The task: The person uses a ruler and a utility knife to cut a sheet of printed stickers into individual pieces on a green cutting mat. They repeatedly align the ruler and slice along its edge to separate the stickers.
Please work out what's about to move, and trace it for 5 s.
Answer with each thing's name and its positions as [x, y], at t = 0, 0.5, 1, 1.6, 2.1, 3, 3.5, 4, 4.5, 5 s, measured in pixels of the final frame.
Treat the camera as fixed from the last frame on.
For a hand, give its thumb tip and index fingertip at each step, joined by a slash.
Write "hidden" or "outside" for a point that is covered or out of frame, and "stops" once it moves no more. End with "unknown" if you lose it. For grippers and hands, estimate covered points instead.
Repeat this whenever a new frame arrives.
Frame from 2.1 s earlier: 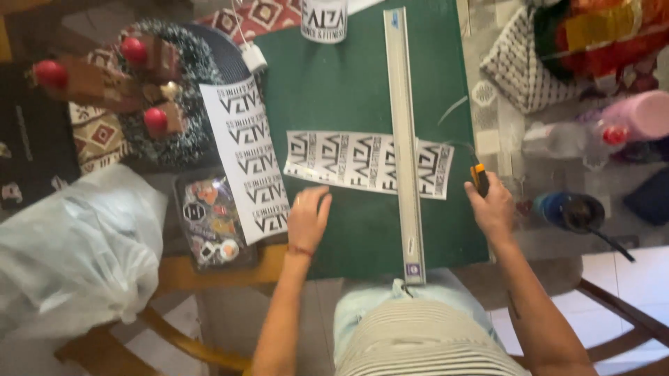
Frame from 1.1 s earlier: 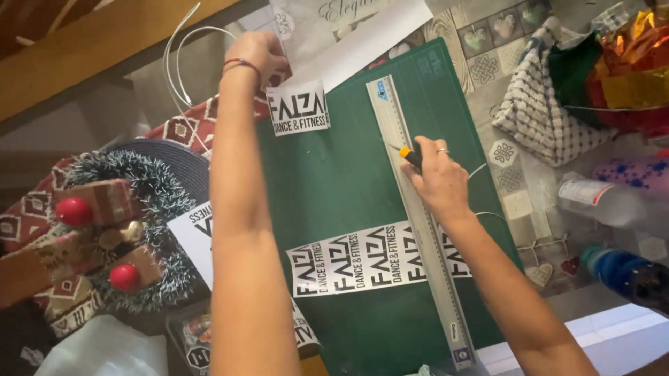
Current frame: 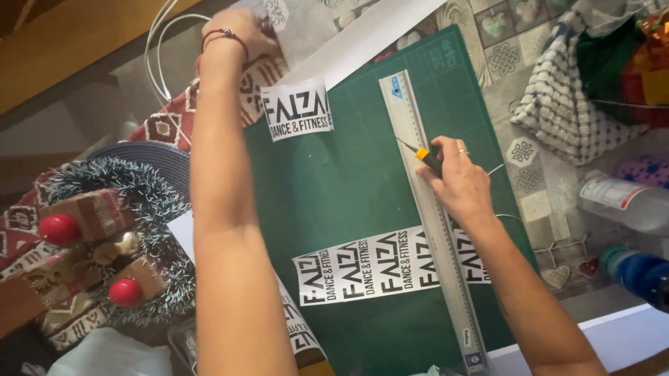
orange and black utility knife: [428, 158] [434, 157] [433, 154] [434, 156] [432, 153] [434, 152] [541, 221] [515, 215] [516, 207] [510, 207]
strip of printed FAIZA stickers: [389, 263] [389, 263] [389, 263] [389, 263] [389, 263] [389, 263] [402, 257] [409, 262] [413, 260] [414, 261]
red patterned table runner: [188, 113] hidden hidden [231, 99] [243, 87] [111, 370] [111, 370] [111, 370] [111, 370] hidden
right hand: [420, 169]/[436, 148] [426, 170]/[440, 142] [424, 170]/[437, 143] [424, 170]/[439, 145] [424, 167]/[439, 143] [427, 169]/[437, 141] [519, 226]/[531, 208] [509, 224]/[516, 224] [508, 219]/[518, 220] [505, 218]/[513, 217]

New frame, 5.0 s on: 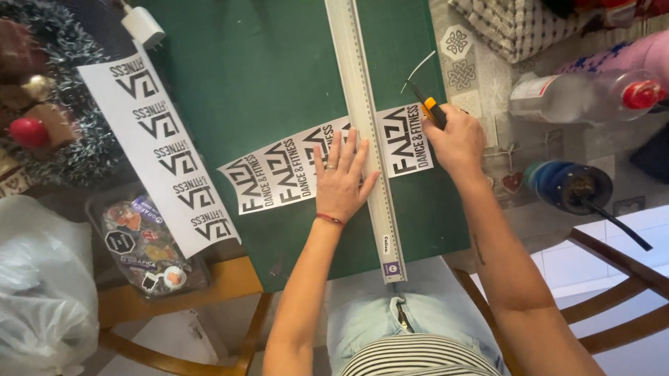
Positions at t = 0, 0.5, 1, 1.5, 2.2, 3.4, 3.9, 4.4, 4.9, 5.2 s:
orange and black utility knife: [433, 109] [429, 111] [429, 111] [409, 217] [395, 225] [409, 181] [400, 173] [395, 175] [394, 177] [396, 186]
long metal ruler: [365, 132] [365, 132] [365, 132] [365, 132] [361, 142] [362, 145] [362, 146] stops
left hand: [380, 170]/[368, 139] [390, 174]/[374, 138] [389, 171]/[377, 139] [387, 171]/[376, 138] [389, 171]/[377, 138] [386, 179]/[377, 139] [383, 187]/[379, 141] stops
right hand: [426, 120]/[435, 123] [425, 124]/[435, 125] [424, 122]/[434, 121] [410, 228]/[416, 207] [400, 241]/[408, 220] [408, 201]/[414, 165] [400, 194]/[403, 161] [397, 196]/[397, 162] [397, 200]/[397, 167] [398, 208]/[400, 174]

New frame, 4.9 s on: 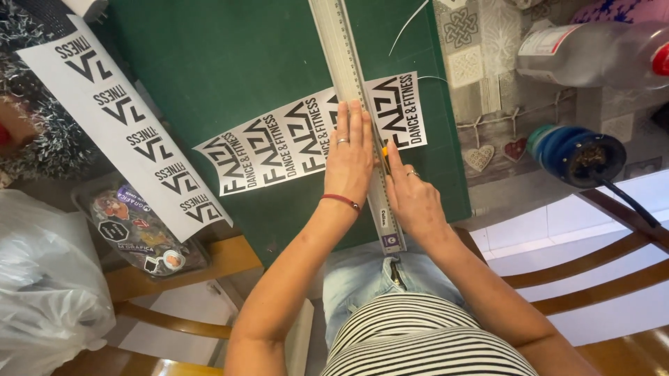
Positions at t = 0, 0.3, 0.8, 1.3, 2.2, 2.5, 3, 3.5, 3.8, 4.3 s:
orange and black utility knife: [386, 156] [389, 165] [391, 177] [402, 189] [462, 94] [407, 125] [432, 131] [385, 179] [378, 197] [383, 209]
long metal ruler: [356, 120] [357, 121] [357, 122] [357, 120] [351, 90] [351, 90] [351, 90] [351, 90] [351, 104] [356, 109]
strip of printed FAIZA stickers: [315, 133] [314, 133] [314, 132] [287, 139] [277, 142] [282, 146] [282, 146] [283, 142] [299, 137] [297, 135]
single FAIZA sticker: hidden hidden hidden [405, 107] [399, 80] [341, 84] outside outside stops
left hand: [376, 162]/[367, 114] [377, 162]/[366, 113] [376, 161]/[366, 113] [377, 162]/[366, 113] [359, 146]/[340, 107] [318, 109]/[315, 91] outside [321, 134]/[324, 116] [337, 139]/[332, 111] [368, 131]/[341, 94]
right hand: [390, 180]/[389, 144] [391, 187]/[392, 152] [396, 199]/[395, 166] [408, 214]/[403, 178] [432, 105]/[436, 72] [383, 138]/[384, 95] [411, 140]/[407, 129] [396, 194]/[394, 172] [393, 208]/[387, 174] [394, 220]/[393, 183]

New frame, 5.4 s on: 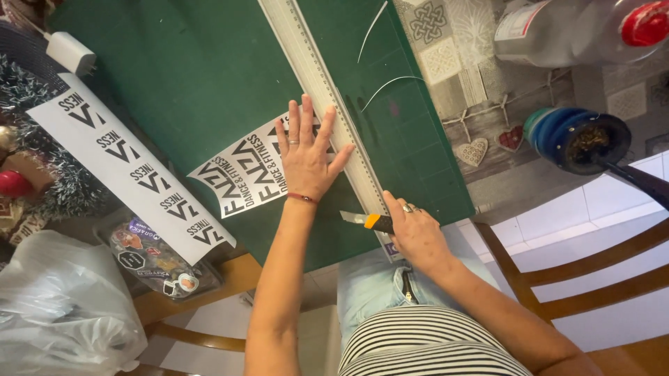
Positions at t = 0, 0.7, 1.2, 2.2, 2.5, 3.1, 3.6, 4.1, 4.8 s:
orange and black utility knife: [376, 221] [377, 224] [376, 223] [377, 225] [376, 225] [376, 225] [375, 225] [375, 224] [402, 172]
left hand: [355, 146]/[334, 107] [355, 144]/[334, 107] [355, 144]/[335, 106] [354, 145]/[333, 106] [354, 144]/[334, 106] [354, 145]/[334, 106] [355, 146]/[334, 108] [355, 144]/[333, 106] [350, 159]/[337, 106]
right hand: [396, 233]/[387, 194] [399, 237]/[384, 189] [398, 237]/[385, 189] [396, 238]/[384, 189] [396, 237]/[384, 190] [396, 238]/[384, 190] [395, 239]/[384, 190] [395, 240]/[385, 190] [404, 198]/[406, 161]

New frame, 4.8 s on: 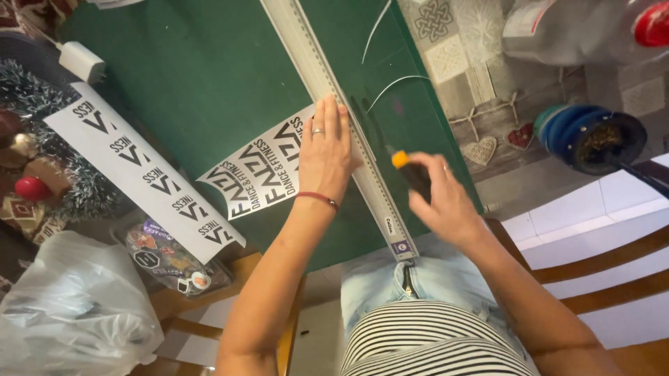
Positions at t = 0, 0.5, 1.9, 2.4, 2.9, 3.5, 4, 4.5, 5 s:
orange and black utility knife: [410, 171] [364, 121] [378, 156] [390, 182] [409, 186] [382, 137] [382, 126] [396, 111] [390, 181]
strip of printed FAIZA stickers: [285, 156] [279, 156] [279, 156] [280, 155] [281, 157] [276, 159] [274, 163] stops
thin paper offcut: hidden hidden hidden [362, 129] [362, 129] [365, 131] [370, 112] [382, 114] [382, 111]
left hand: [358, 158]/[343, 105] [351, 136]/[342, 104] [340, 140]/[340, 103] [339, 141]/[338, 103] [355, 160]/[340, 104] [345, 148]/[340, 108] [335, 144]/[336, 121] [339, 140]/[336, 120] [300, 142]/[299, 124]
right hand: [412, 198]/[413, 160] [372, 145]/[368, 109] [386, 179]/[379, 146] [397, 205]/[390, 175] [416, 207]/[408, 176] [389, 158]/[383, 126] [392, 148]/[388, 113] [403, 134]/[403, 98] [391, 194]/[394, 168]

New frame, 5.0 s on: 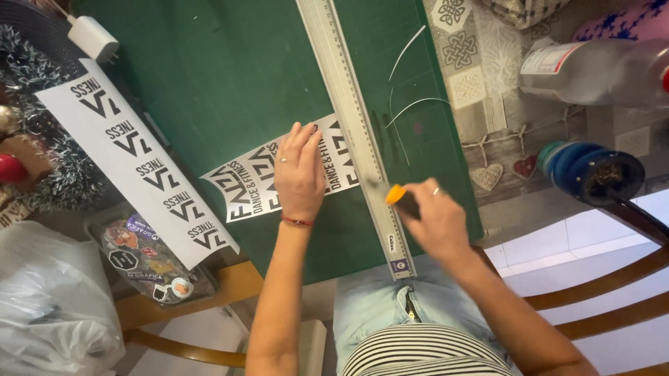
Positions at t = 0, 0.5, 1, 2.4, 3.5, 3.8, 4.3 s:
orange and black utility knife: [400, 198] [381, 223] [371, 240] [368, 249] stops
long metal ruler: [354, 132] [351, 139] [335, 145] stops
strip of printed FAIZA stickers: [286, 167] [306, 155] [308, 154] [312, 151] stops
left hand: [318, 150]/[322, 131] [333, 149]/[328, 122] [335, 155]/[317, 121] [327, 160]/[334, 123] [329, 155]/[338, 122] [330, 155]/[338, 123] [343, 153]/[338, 122]
right hand: [400, 212]/[405, 186] [397, 237]/[387, 194] [392, 252]/[379, 210] [389, 259]/[379, 218] stops

